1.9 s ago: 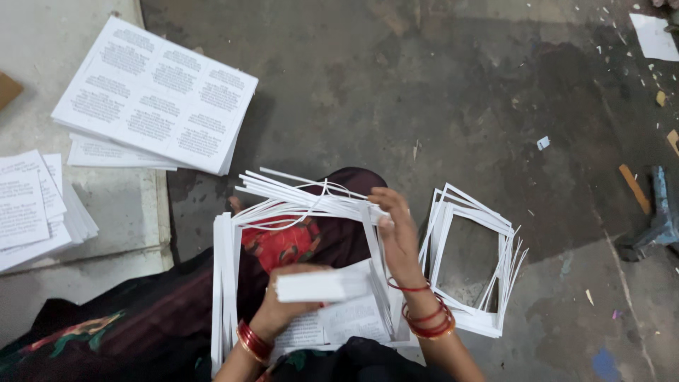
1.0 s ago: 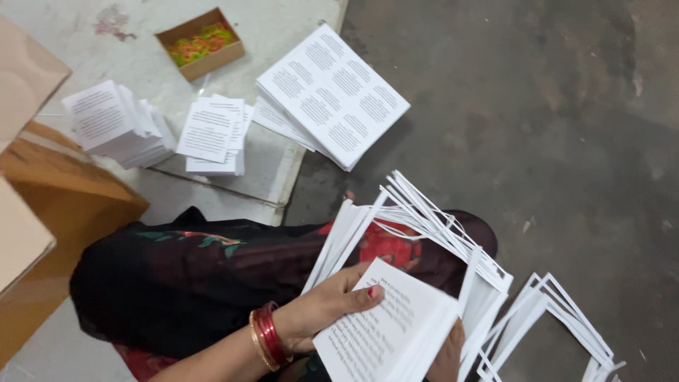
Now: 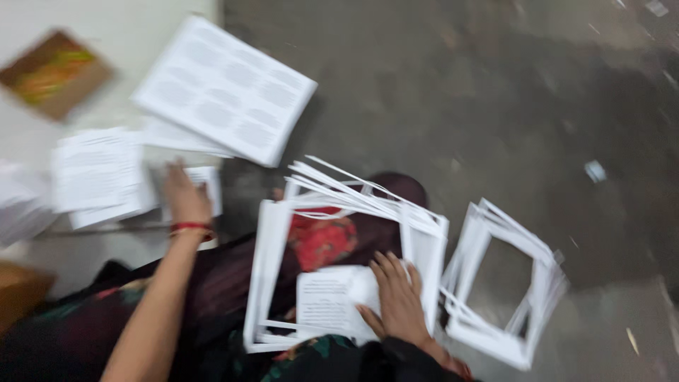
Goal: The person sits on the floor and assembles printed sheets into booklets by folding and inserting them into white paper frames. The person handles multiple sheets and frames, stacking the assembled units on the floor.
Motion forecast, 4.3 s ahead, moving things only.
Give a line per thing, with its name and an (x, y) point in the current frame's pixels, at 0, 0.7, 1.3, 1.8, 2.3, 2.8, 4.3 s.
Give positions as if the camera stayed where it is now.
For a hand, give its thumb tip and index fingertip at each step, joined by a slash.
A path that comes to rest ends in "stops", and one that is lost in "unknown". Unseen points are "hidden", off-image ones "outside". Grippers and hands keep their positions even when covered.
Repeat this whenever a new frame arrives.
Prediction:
small stack of printed cards: (321, 302) (336, 299) (339, 307) (346, 253) (373, 264) (364, 258) (197, 177)
small stack of printed cards: (368, 300) (370, 307) (399, 297) (443, 272) (378, 284) (363, 274) hidden
left hand: (204, 180)/(176, 153) (346, 326)/(341, 279) (332, 324)/(345, 285) (344, 263)/(326, 239) (335, 271)/(356, 248) (336, 272)/(338, 235) (187, 182)/(182, 190)
right hand: (359, 305)/(376, 264) (342, 336)/(362, 283) (420, 276)/(418, 271) (527, 260)/(461, 238) (422, 267)/(413, 249) (400, 272)/(414, 238) (389, 216)/(397, 174)

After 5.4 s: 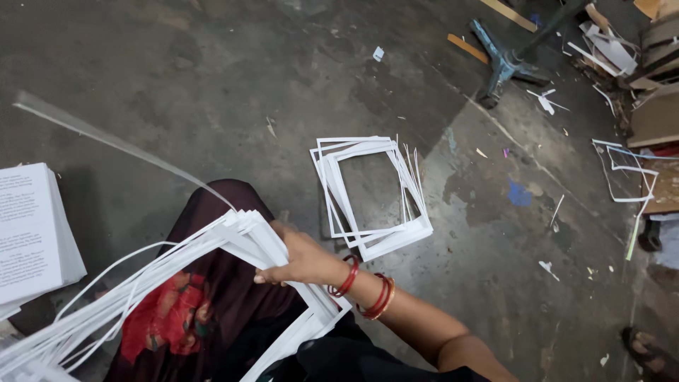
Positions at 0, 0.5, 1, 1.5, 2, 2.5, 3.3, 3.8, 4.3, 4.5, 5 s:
bundle of white paper frames: (186, 308) (324, 114) (371, 197) (366, 157) stops
stack of large printed sheets: (32, 233) (32, 233) (32, 233) (32, 233) (7, 224) (22, 223) (25, 218) (25, 220) (23, 221) (18, 215) (50, 119)
right hand: (262, 272)/(267, 230) (410, 152)/(411, 148) (403, 210)/(421, 221) (143, 152)/(143, 148) (79, 219)/(111, 213) (73, 212)/(88, 223) (68, 209)/(76, 215) (58, 205)/(59, 218) (53, 215)/(53, 223) (60, 206)/(58, 211) (157, 140)/(145, 133)

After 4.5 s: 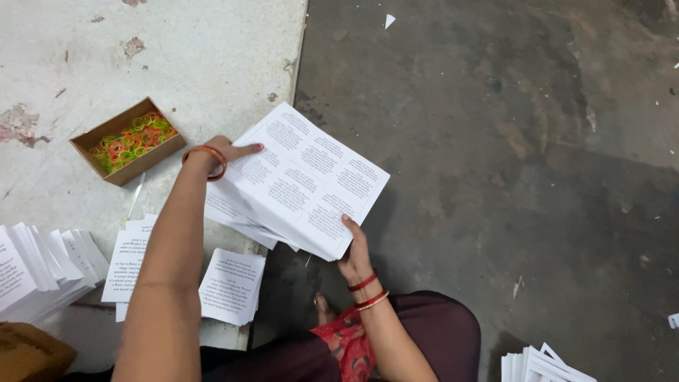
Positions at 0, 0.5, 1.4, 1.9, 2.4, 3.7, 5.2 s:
stack of large printed sheets: (306, 179) (398, 169) (412, 349) (412, 350) outside outside outside
left hand: (263, 150)/(233, 159) (342, 156)/(303, 141) (317, 305)/(327, 302) (342, 262)/(319, 227) outside/(316, 323) outside/(319, 351) outside
right hand: (345, 217)/(334, 211) (459, 260)/(446, 237) outside outside outside outside/(376, 363) outside

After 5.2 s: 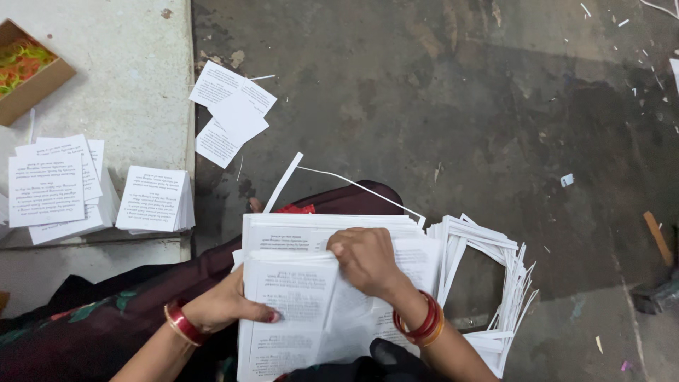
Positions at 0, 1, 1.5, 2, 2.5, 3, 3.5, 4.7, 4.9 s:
stack of large printed sheets: (345, 292) (329, 283) (334, 301) (344, 298) (347, 287) (341, 286) (332, 284) (337, 291) (336, 290)
small stack of printed cards: (289, 297) (302, 324) (287, 297) (286, 304) (285, 296) (291, 307) (289, 333) (281, 317) (283, 316)
left hand: (272, 317)/(292, 255) (277, 343)/(323, 287) (273, 296)/(302, 249) (285, 239)/(289, 233) (280, 240)/(288, 240) (292, 230)/(295, 232) (292, 222)/(288, 232) (250, 256)/(267, 241) (261, 243)/(265, 238)
right hand: (333, 242)/(336, 257) (343, 243)/(335, 267) (317, 270)/(320, 259) (289, 284)/(308, 259) (274, 286)/(300, 262) (302, 273)/(309, 265) (303, 297)/(311, 278) (267, 317)/(292, 278) (268, 324)/(287, 281)

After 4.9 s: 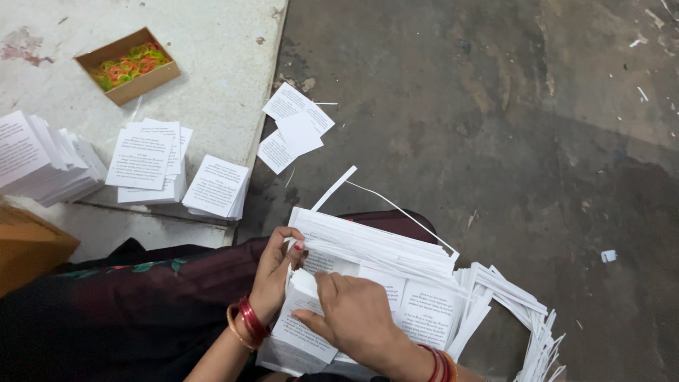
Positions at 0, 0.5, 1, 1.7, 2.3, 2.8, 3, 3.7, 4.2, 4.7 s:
stack of large printed sheets: (366, 297) (375, 280) (367, 294) (345, 299) (345, 299) (363, 273) (374, 289) (361, 301) (364, 298) (366, 299)
small stack of printed cards: (308, 316) (301, 314) (295, 312) (333, 239) (258, 100) (241, 126) stops
left hand: (298, 247)/(301, 243) (308, 218)/(306, 210) (279, 254)/(283, 243) (324, 256)/(320, 216) (250, 122)/(229, 106) (240, 131)/(210, 114) (269, 136)/(251, 102) (284, 280)/(273, 269) (294, 279)/(272, 253) (295, 278)/(281, 255)
right hand: (293, 320)/(316, 285) (302, 268)/(301, 266) (305, 321)/(319, 295) (335, 258)/(345, 225) (395, 206)/(431, 159) (414, 244)/(429, 216) (388, 247)/(393, 222) (275, 338)/(300, 290) (281, 342)/(301, 295) (278, 349)/(305, 316)

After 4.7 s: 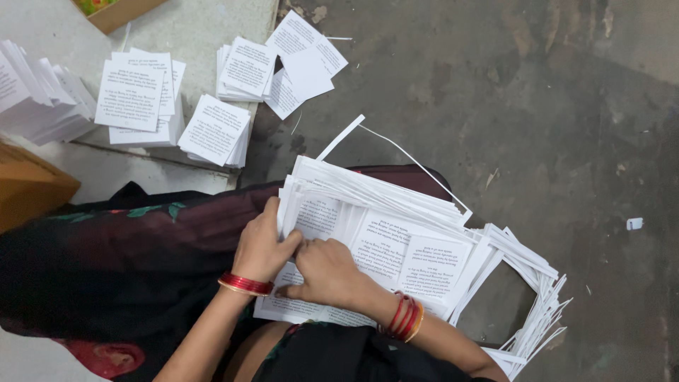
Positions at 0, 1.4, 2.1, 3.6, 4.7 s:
stack of large printed sheets: (371, 255) (370, 247) (370, 242) (364, 238) (369, 231)
small stack of printed cards: hidden (294, 297) (290, 297) (290, 285) (295, 243)
left hand: (299, 230)/(286, 207) (291, 242)/(287, 231) (286, 251)/(281, 241) (282, 272)/(281, 264) (295, 268)/(282, 217)
right hand: (282, 296)/(310, 266) (281, 301)/(302, 260) (289, 303)/(299, 266) (290, 292)/(289, 258) (292, 263)/(286, 229)

